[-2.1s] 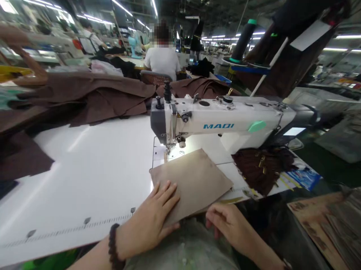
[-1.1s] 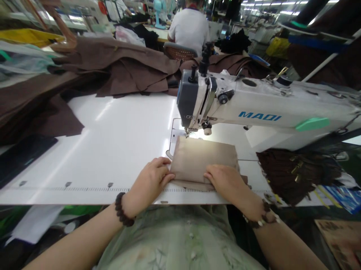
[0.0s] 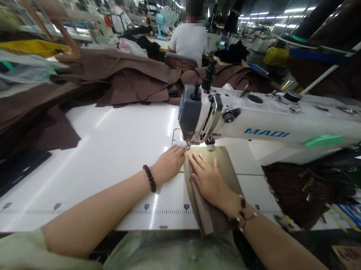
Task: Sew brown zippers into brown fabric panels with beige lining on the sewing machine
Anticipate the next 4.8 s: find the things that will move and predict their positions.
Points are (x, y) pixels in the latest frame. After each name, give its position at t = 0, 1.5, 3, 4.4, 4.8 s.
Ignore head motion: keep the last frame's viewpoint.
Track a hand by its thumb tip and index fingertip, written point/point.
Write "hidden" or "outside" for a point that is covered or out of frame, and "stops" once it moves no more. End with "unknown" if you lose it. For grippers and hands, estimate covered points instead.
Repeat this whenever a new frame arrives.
beige lining piece: (214, 187) hidden (213, 187) (217, 196) (216, 188)
brown zipper: hidden (309, 191) (192, 184) (195, 199) (195, 190)
right hand: (195, 173)/(189, 159) (318, 192)/(305, 184) (191, 167)/(187, 155) (195, 179)/(189, 164) (195, 170)/(188, 157)

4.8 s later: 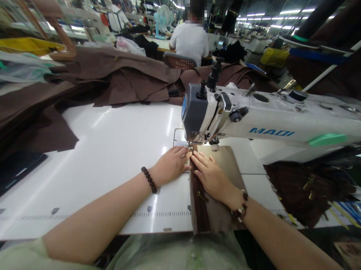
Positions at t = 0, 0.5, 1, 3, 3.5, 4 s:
brown fabric panel with slit: hidden hidden hidden hidden (101, 163) (118, 174)
left hand: (190, 167)/(192, 154) (202, 231)/(208, 223) (202, 238)/(205, 237) unknown

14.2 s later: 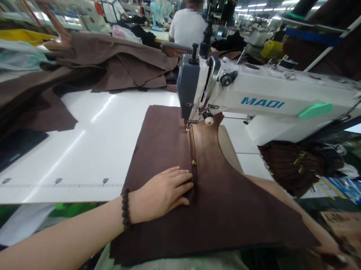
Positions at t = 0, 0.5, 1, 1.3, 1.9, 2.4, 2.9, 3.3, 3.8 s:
beige lining piece: (228, 152) (230, 156) (228, 150) (225, 143) (222, 135) (221, 131) stops
brown zipper: (193, 152) (193, 149) (192, 146) (192, 140) (191, 131) (190, 126) hidden hidden hidden
brown fabric panel with slit: (189, 184) (188, 181) (186, 174) (183, 167) (181, 152) (179, 138) (179, 133) (179, 130) (179, 129)
left hand: (192, 202)/(195, 185) (190, 202)/(194, 186) (191, 196)/(194, 180) (190, 184)/(193, 170) (187, 163)/(190, 153) (185, 150)/(190, 146) (185, 144)/(190, 142) (185, 140)/(189, 138) (185, 138)/(188, 136)

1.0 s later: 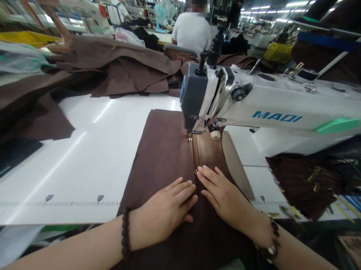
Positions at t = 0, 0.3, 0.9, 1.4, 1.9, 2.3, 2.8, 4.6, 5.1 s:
beige lining piece: (236, 165) (232, 157) (228, 147) (227, 143) (227, 140) (227, 139) (227, 139) (229, 174) (230, 176)
brown zipper: (196, 159) (195, 152) (195, 141) (194, 136) hidden hidden hidden (217, 139) (215, 139)
brown fabric panel with slit: (189, 191) (186, 183) (184, 165) (181, 149) (182, 143) (181, 140) (182, 138) (212, 143) (212, 145)
left hand: (195, 218)/(198, 199) (193, 203)/(196, 186) (190, 177)/(194, 165) (188, 162)/(194, 158) (188, 156)/(194, 153) (188, 152)/(192, 148) (188, 149)/(192, 147) (182, 152)/(188, 147) (190, 153)/(196, 152)
right hand: (205, 190)/(195, 175) (203, 178)/(195, 165) (198, 158)/(192, 146) (197, 148)/(192, 138) (196, 143)/(193, 143) (195, 139)/(193, 142) (196, 137)/(193, 141) unknown

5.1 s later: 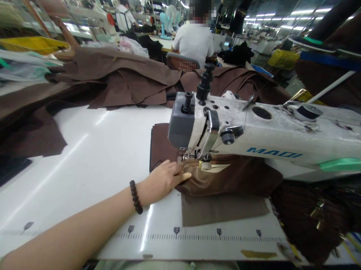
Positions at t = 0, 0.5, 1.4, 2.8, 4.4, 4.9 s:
beige lining piece: (223, 208) (218, 206) (208, 210) hidden hidden hidden
brown fabric panel with slit: (206, 169) (206, 169) (211, 168) (215, 173) (193, 172) (190, 174)
left hand: (182, 177)/(189, 175) (184, 171)/(184, 172) (183, 174)/(183, 165) (186, 166)/(183, 166) unknown

